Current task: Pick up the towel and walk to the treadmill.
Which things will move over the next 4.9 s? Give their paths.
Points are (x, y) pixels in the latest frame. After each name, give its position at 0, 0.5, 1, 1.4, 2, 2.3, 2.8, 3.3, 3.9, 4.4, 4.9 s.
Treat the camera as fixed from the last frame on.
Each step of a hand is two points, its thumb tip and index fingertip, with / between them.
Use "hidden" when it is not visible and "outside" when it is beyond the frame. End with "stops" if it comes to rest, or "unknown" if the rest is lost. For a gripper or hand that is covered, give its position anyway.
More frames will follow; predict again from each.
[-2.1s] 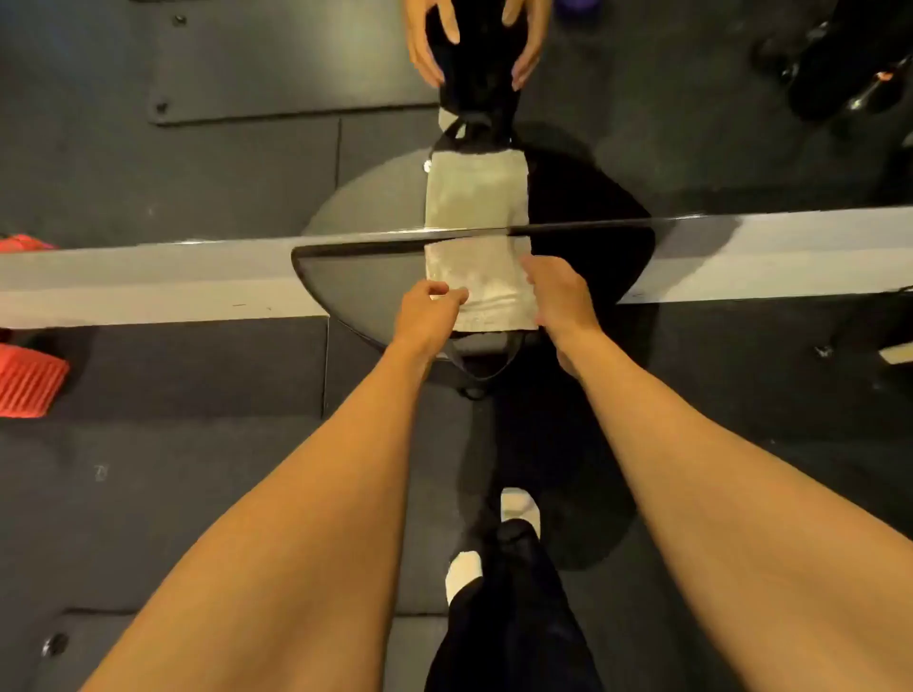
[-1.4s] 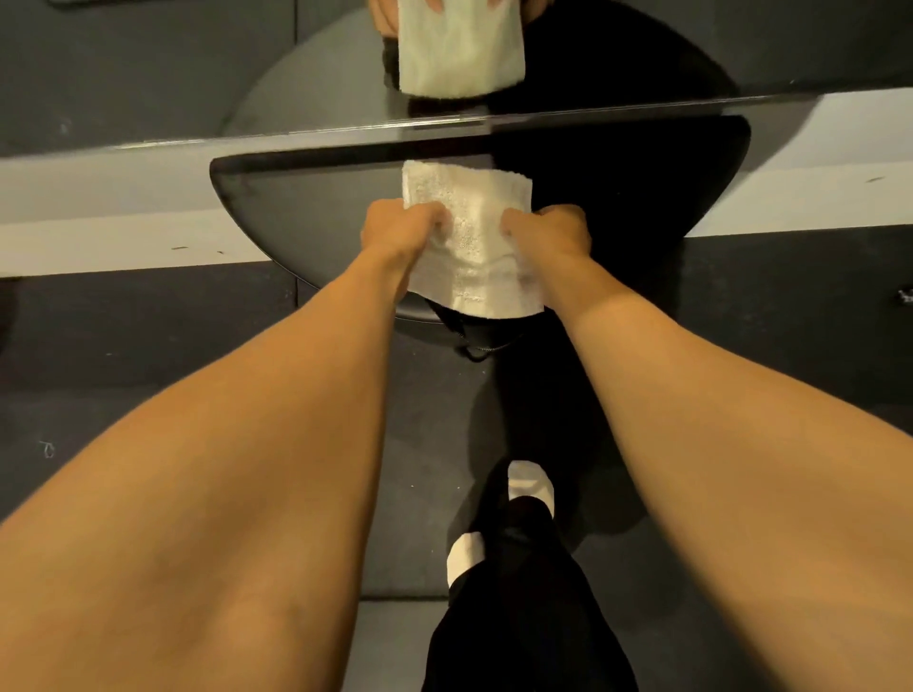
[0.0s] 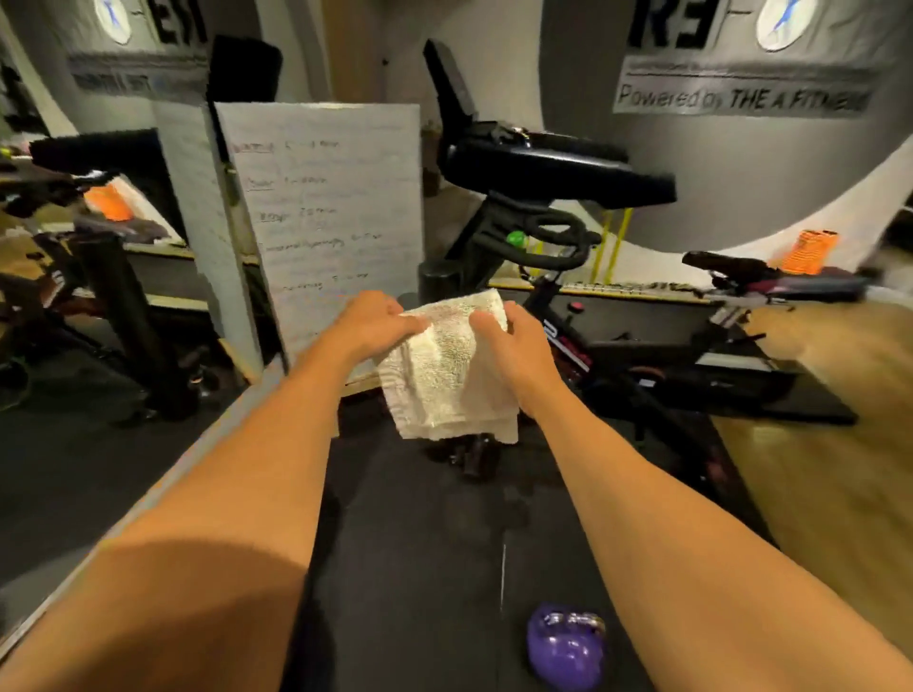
small white towel: (449, 368) outside outside outside outside outside outside outside outside (865, 181) (821, 191)
left hand: (428, 322)/(405, 330) outside outside outside outside outside outside outside (911, 165)/(901, 168) (861, 170)/(856, 172) (818, 180)/(818, 183)
right hand: (477, 316)/(476, 325) outside outside outside outside outside outside outside outside (869, 168)/(866, 167) (829, 181)/(819, 183)

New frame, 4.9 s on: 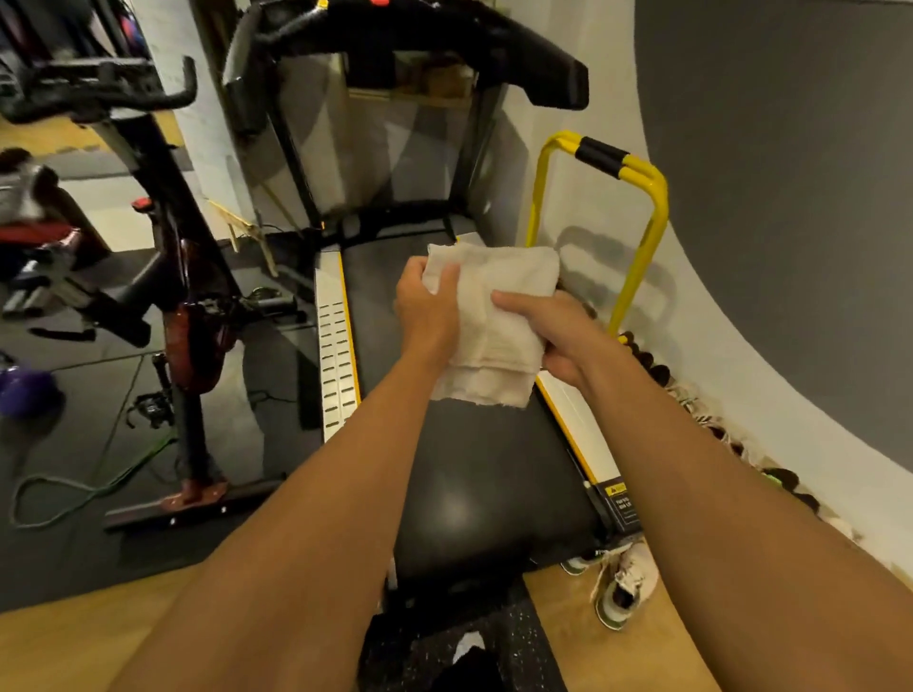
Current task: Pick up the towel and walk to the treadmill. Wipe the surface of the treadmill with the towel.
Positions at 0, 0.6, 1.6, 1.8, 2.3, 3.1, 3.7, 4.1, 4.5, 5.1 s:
small white towel: (489, 322) (455, 208) (432, 111) (420, 119) (404, 147) (385, 221) (371, 228) (359, 248) (359, 258) (370, 241)
left hand: (450, 261)/(445, 272) (433, 182)/(425, 180) (417, 108)/(418, 110) (404, 122)/(408, 115) (391, 146)/(394, 146) (370, 228)/(371, 227) (351, 249)/(353, 250) (341, 256)/(344, 255) (342, 252)/(346, 254) (352, 255)/(353, 256)
right hand: (490, 299)/(496, 288) (458, 188)/(460, 191) (430, 94)/(431, 94) (410, 103)/(413, 110) (403, 138)/(407, 139) (385, 217)/(386, 215) (374, 227)/(374, 225) (361, 244)/(358, 245) (359, 257)/(355, 257) (373, 240)/(370, 239)

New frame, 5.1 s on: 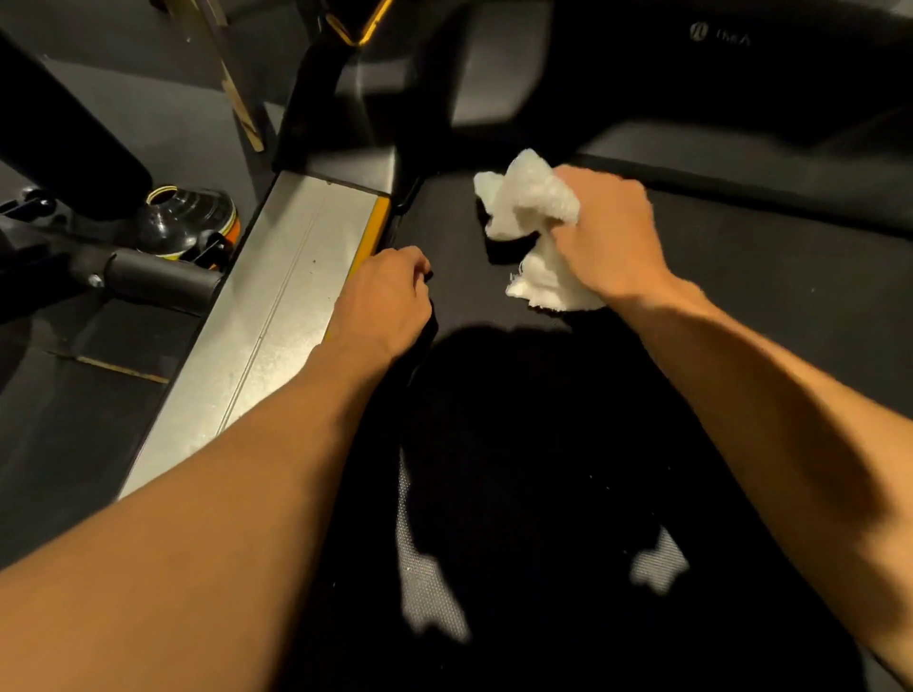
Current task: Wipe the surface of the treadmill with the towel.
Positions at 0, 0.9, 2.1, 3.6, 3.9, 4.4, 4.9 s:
small white towel: (534, 224) (552, 314) (681, 331) (829, 288) (798, 335) (746, 366) (685, 375)
left hand: (416, 269)/(426, 262) (491, 299)/(495, 275) (586, 307)/(591, 272) (625, 317)/(625, 279) (624, 313)/(625, 278) (615, 315)/(624, 280) (604, 362)/(610, 325)
right hand: (553, 223)/(541, 217) (548, 342)/(560, 343) (697, 368)/(696, 360) (834, 318)/(832, 283) (829, 374)/(802, 345) (762, 403)/(769, 392) (679, 391)/(691, 370)

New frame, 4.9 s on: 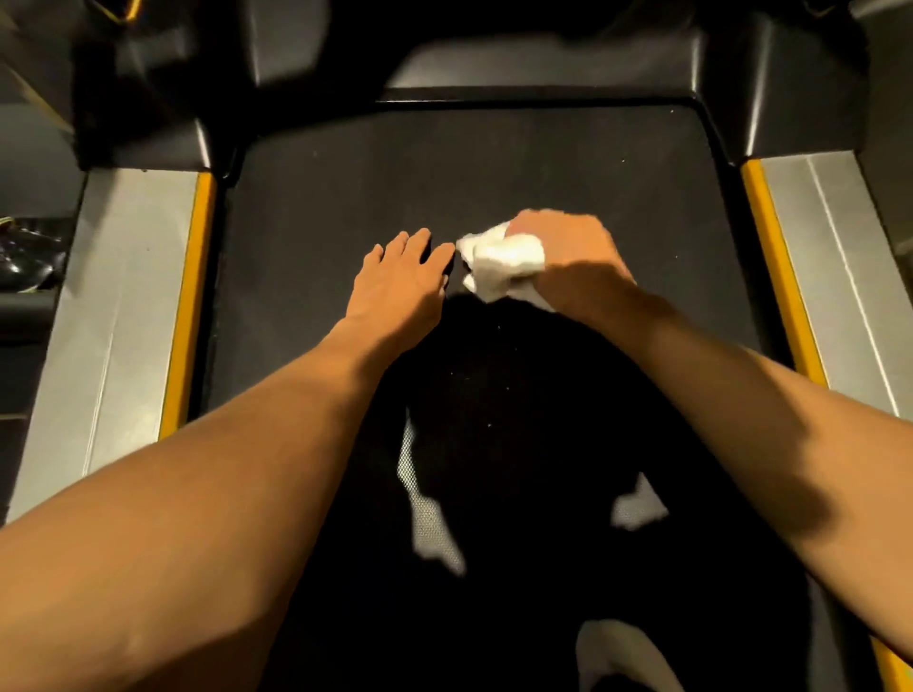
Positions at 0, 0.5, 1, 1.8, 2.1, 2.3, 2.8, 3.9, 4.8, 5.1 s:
small white towel: (501, 264) (443, 202) (400, 216) (271, 340) (268, 336) (265, 308) (323, 220) (406, 288) (475, 339) (537, 248)
left hand: (441, 273)/(444, 240) (346, 292)/(343, 252) (313, 294)/(316, 249) (206, 281)/(227, 257) (192, 263)/(211, 246) (222, 277)/(242, 272) (216, 285)/(242, 284) (295, 288)/(311, 268) (389, 291)/(405, 263) (410, 290)/(429, 265)
right hand: (496, 278)/(508, 259) (458, 226)/(458, 200) (408, 248)/(405, 207) (291, 372)/(277, 347) (294, 355)/(279, 343) (269, 336)/(266, 314) (336, 237)/(328, 212) (427, 312)/(411, 297) (490, 370)/(488, 352) (535, 268)/(538, 259)

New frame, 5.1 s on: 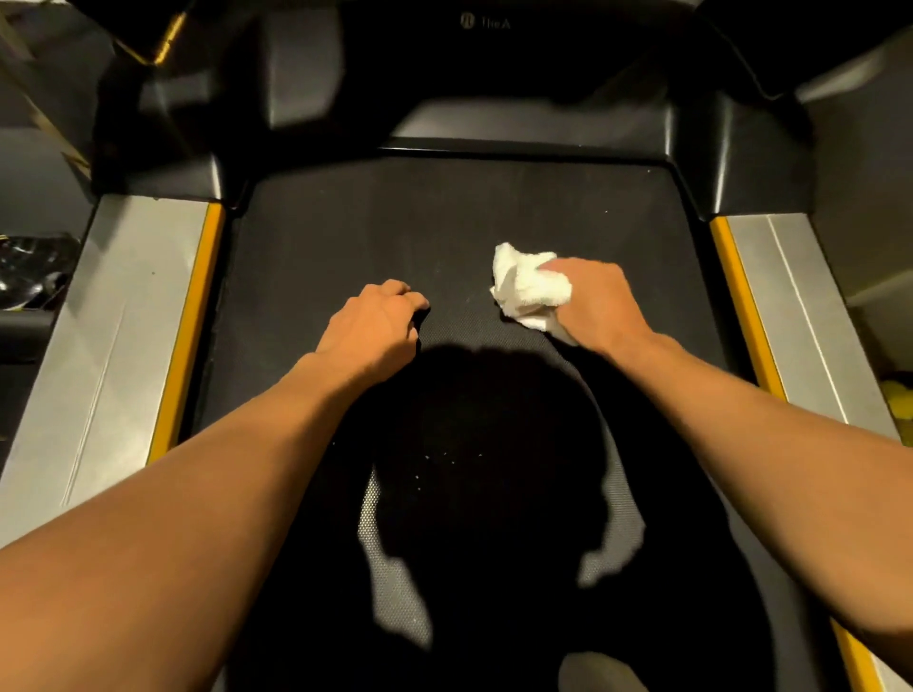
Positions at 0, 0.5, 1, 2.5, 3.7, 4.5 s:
small white towel: (528, 288) (524, 309) (587, 243) (616, 225) (537, 361) (615, 352)
left hand: (407, 323)/(425, 300) (436, 306)/(454, 287) (479, 299)/(490, 276) (513, 297)/(522, 260) (438, 349)/(449, 322) (437, 357)/(443, 323)
right hand: (526, 306)/(529, 298) (535, 342)/(526, 319) (594, 273)/(593, 251) (633, 228)/(617, 209) (527, 391)/(535, 373) (621, 369)/(608, 337)

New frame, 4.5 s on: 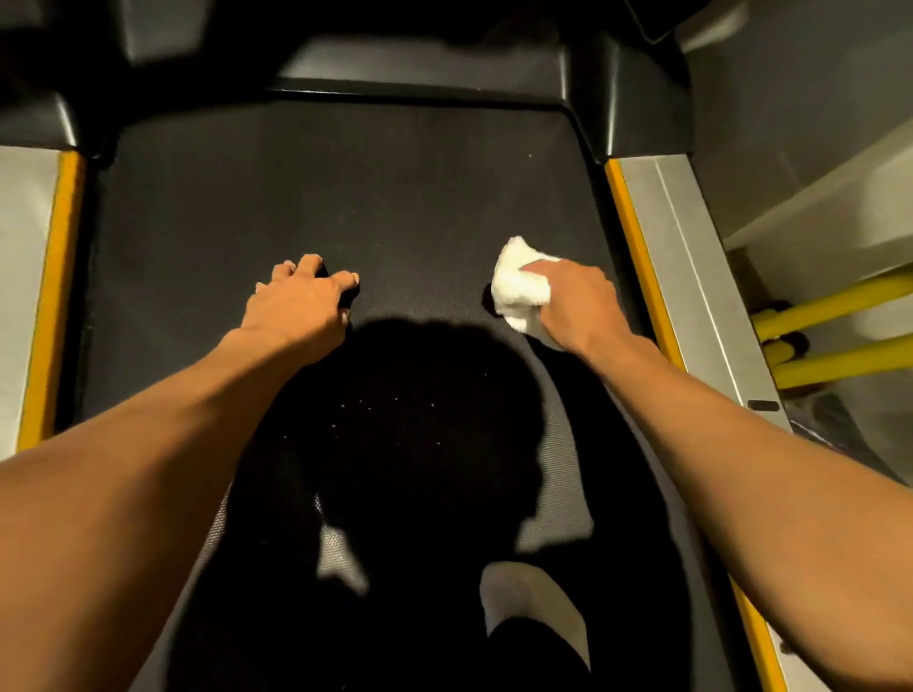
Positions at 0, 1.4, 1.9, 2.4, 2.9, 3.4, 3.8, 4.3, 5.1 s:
small white towel: (521, 288) (445, 276) (349, 345) (304, 435) (281, 421) (352, 289) (288, 284) (217, 446) (389, 208)
left hand: (347, 305)/(352, 273) (279, 335)/(297, 303) (195, 429)/(208, 394) (197, 465)/(215, 416) (192, 456)/(218, 394) (213, 427)/(213, 392) (180, 423)/(167, 377) (166, 405)/(171, 358) (274, 409)/(248, 368)
right hand: (526, 303)/(514, 274) (450, 298)/(446, 278) (342, 362)/(358, 351) (295, 474)/(309, 441) (280, 483)/(291, 440) (362, 300)/(368, 292) (305, 296)/(291, 288) (266, 452)/(238, 457) (411, 220)/(400, 204)

